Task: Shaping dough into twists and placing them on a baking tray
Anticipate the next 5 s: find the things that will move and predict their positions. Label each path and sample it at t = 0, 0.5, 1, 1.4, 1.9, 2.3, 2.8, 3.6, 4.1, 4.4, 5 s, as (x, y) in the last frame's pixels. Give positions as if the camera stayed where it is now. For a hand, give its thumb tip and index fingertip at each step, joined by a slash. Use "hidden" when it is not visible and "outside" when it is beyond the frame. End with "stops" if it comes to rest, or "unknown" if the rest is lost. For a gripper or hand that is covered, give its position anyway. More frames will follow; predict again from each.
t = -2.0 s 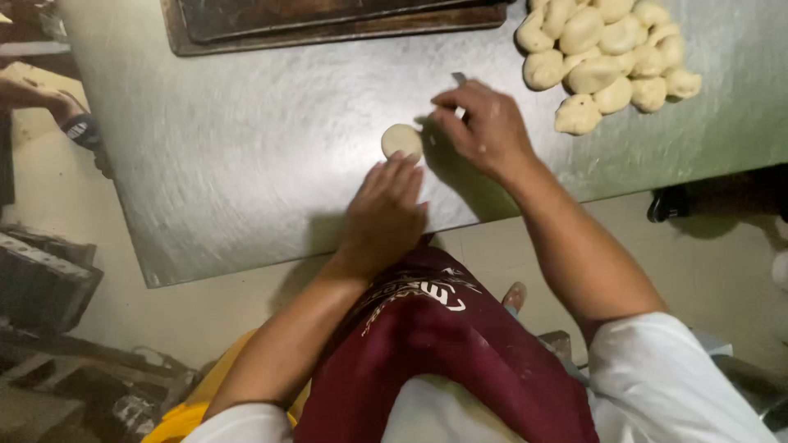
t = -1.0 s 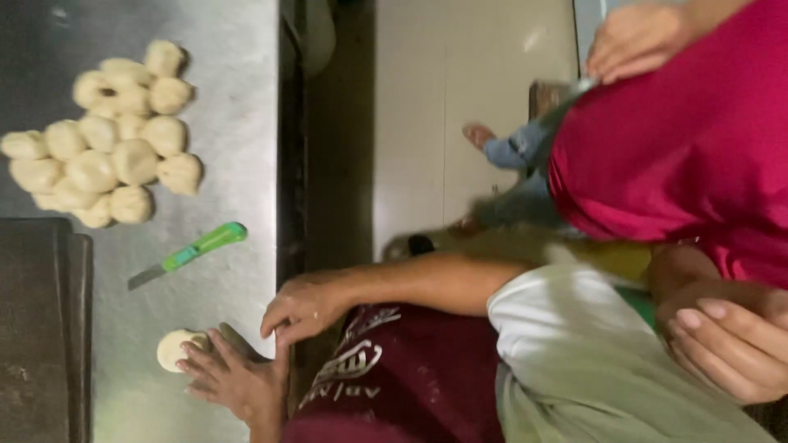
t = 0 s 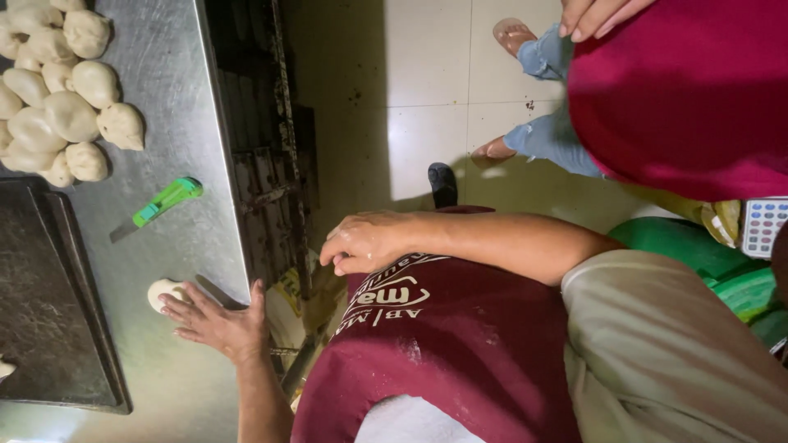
green-handled knife: (158, 207) (158, 207) (158, 207) (158, 207) (415, 96) (362, 142) (385, 176) (446, 79) (447, 89) stops
filled dough piece: (166, 295) (163, 299) (146, 292) (367, 141) (358, 131) (368, 141) (364, 144) (359, 133) (363, 141) (364, 140) (390, 149)
left hand: (263, 283)/(185, 282) (264, 288)/(185, 286) (265, 291)/(174, 279) (416, 194)/(389, 147) (415, 188)/(375, 130) (370, 196)/(357, 161) (381, 190)/(358, 167) (349, 126)/(318, 126) (384, 168)/(373, 170) (399, 163)/(368, 179) (386, 156)/(374, 141)
right hand: (339, 270)/(324, 265) (339, 276)/(323, 270) (337, 294)/(321, 288) (424, 153)/(416, 137) (451, 134)/(457, 114) (409, 186)/(388, 149) (437, 216)/(415, 177) (432, 129)/(424, 111) (398, 164)/(392, 158) (361, 116)/(348, 108) (408, 146)/(402, 141)

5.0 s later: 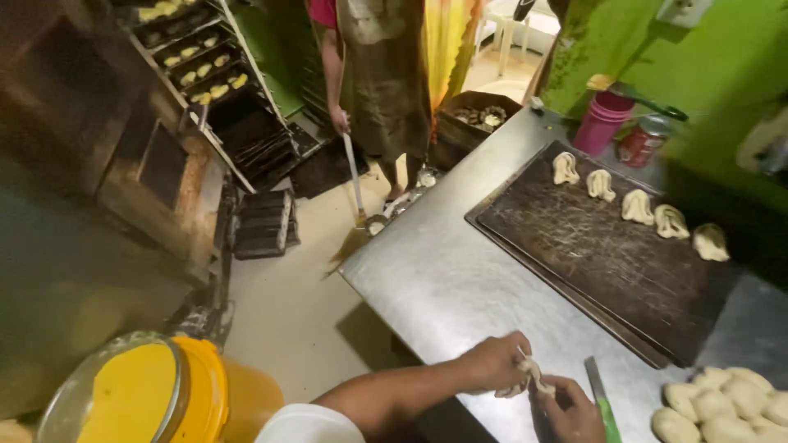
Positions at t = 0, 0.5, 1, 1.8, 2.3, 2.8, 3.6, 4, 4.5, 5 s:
green-handled knife: (603, 406) (603, 406) (603, 406) (603, 406) (603, 406) (603, 406) (603, 406) (603, 406) (563, 398) (524, 390)
filled dough piece: (528, 373) (510, 329) (482, 262) (540, 195) stops
left hand: (520, 372)/(527, 357) (507, 318)/(515, 309) (477, 248)/(484, 241) (532, 238)/(554, 209) (465, 281)/(465, 251) (401, 291)/(395, 264) (500, 372)/(513, 353) (501, 407)/(507, 363) (503, 409)/(511, 355) (463, 357)/(471, 319)
right hand: (539, 389)/(541, 383) (520, 332)/(524, 318) (476, 282)/(497, 264) (552, 252)/(567, 241) outside/(781, 384) unknown

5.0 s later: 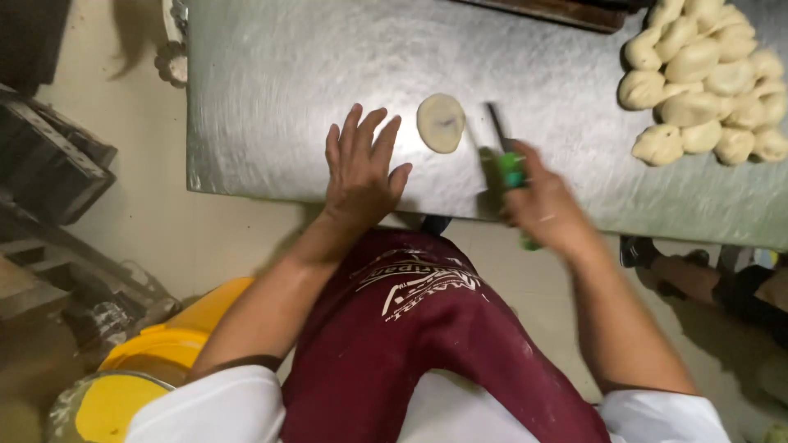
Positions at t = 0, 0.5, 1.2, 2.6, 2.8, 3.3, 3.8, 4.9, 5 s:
green-handled knife: (511, 170) (461, 177) (514, 151) (594, 128) stops
filled dough piece: (441, 123) (437, 125) (454, 118) (430, 141) (449, 148) (477, 118) outside outside outside
filled dough piece: hidden hidden hidden hidden hidden hidden hidden (693, 23) (749, 11)
left hand: (414, 169)/(400, 122) (426, 175)/(420, 138) (437, 111)/(433, 111) (415, 138)/(401, 96) (428, 154)/(424, 136) (440, 118)/(437, 97) outside (508, 27)/outside (495, 52)/(490, 3)
right hand: (513, 200)/(510, 143) (467, 224)/(457, 168) (541, 200)/(517, 151) (439, 107)/(444, 105) (459, 166)/(456, 154) (467, 148)/(470, 122) outside (705, 31)/(714, 6) (747, 23)/(768, 5)

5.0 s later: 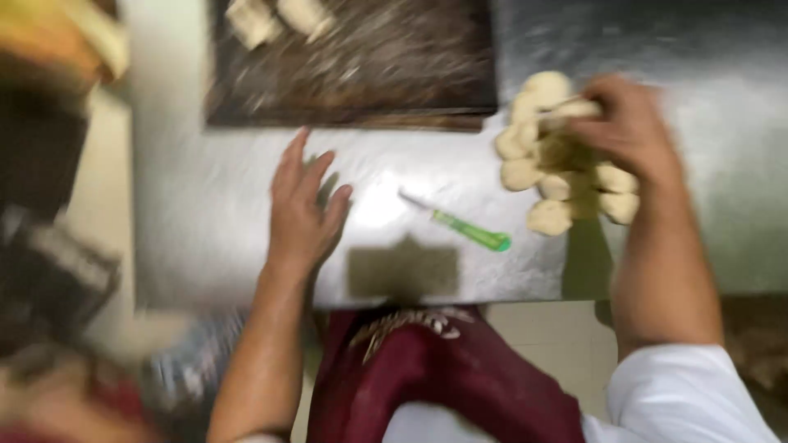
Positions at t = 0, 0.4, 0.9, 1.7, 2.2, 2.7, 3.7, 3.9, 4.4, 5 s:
green-handled knife: (458, 224) (458, 224) (458, 224) (374, 278) (399, 310) (418, 299) (458, 224) stops
filled dough piece: (570, 113) (345, 253) (335, 251) (358, 253) (351, 254) (368, 245) (342, 246) (341, 251) (375, 261) (387, 225)
left hand: (347, 189)/(332, 157) (374, 291)/(359, 259) (397, 297)/(386, 255) (362, 287)/(358, 256) (357, 292)/(351, 263) (370, 252)/(366, 248) (358, 289)/(353, 271) (372, 296)/(357, 283) (368, 264)/(356, 234) (372, 221)/(367, 198)
right hand: (572, 122)/(583, 108) (374, 232)/(363, 208) (307, 218)/(300, 184) (393, 310)/(376, 262) (412, 357)/(399, 303) (442, 338)/(420, 288) (375, 275)/(377, 267) (377, 265)/(381, 263) (396, 264)/(393, 246) (395, 239)/(401, 213)

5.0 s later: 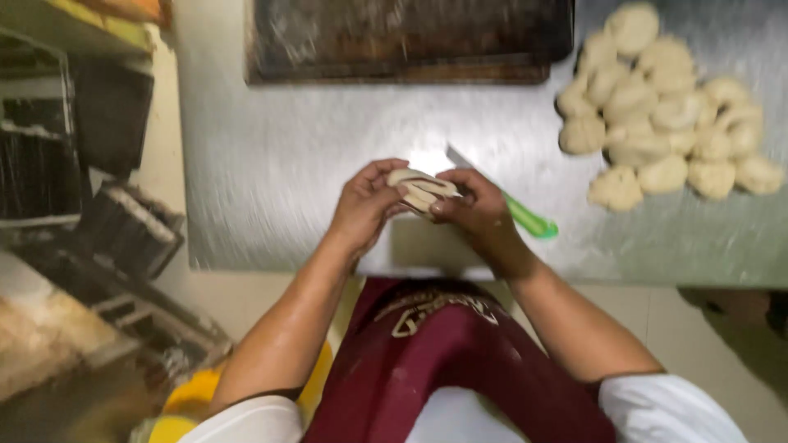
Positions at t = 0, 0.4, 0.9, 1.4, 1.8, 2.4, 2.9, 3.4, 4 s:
green-handled knife: (508, 201) (508, 201) (508, 201) (508, 201) (503, 192) (495, 180) (441, 244) (463, 266) (495, 249)
filled dough piece: (422, 190) (426, 12) outside stops
filled dough piece: (633, 27) (633, 27) (640, 37) (650, 49) (407, 202) (410, 207) (411, 212) (405, 216) (424, 205)
left hand: (407, 186)/(403, 162) outside outside (396, 145)/(393, 108) (429, 238)/(426, 212) (458, 246)/(425, 199) (405, 249)/(401, 215) (401, 252)/(392, 223) (407, 198)/(404, 202)
right hand: (431, 205)/(438, 179) (440, 26)/(447, 2) outside (639, 80)/(647, 44) (411, 168)/(401, 149) (485, 187)/(490, 170) (447, 285)/(430, 232) (470, 320)/(455, 268) (523, 295)/(490, 246)

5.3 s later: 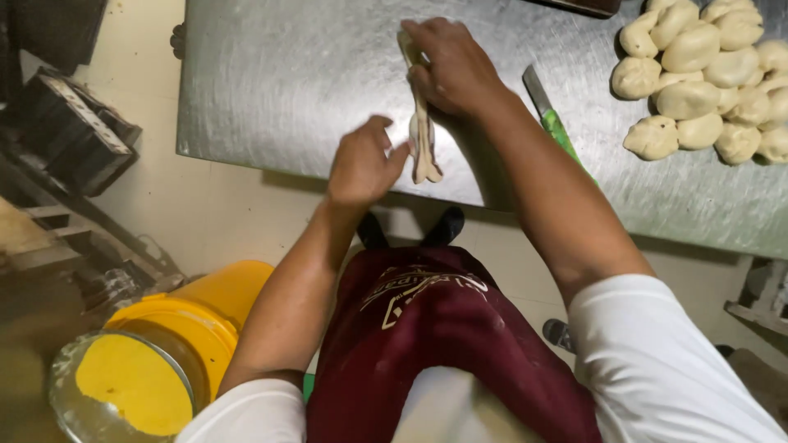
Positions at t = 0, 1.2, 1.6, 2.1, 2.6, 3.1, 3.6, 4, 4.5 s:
green-handled knife: (552, 121) (552, 121) (552, 121) (552, 121) (552, 121) (552, 121) (552, 121) (550, 117) (521, 188)
filled dough piece: (421, 117) (465, 67) outside outside outside stops
filled dough piece: outside outside outside outside outside (437, 93) (422, 115) (425, 114) (430, 112)
left hand: (410, 150)/(392, 130) (474, 1)/outside outside outside (428, 88)/(419, 49) (431, 153)/(421, 119) (446, 185)/(448, 124) (455, 157)/(449, 89) (427, 154)/(409, 96)
right hand: (418, 67)/(410, 35) (507, 18)/outside outside outside outside (459, 93)/(458, 53) (387, 70)/(388, 12) (546, 145)/(550, 115) (520, 174)/(508, 178)

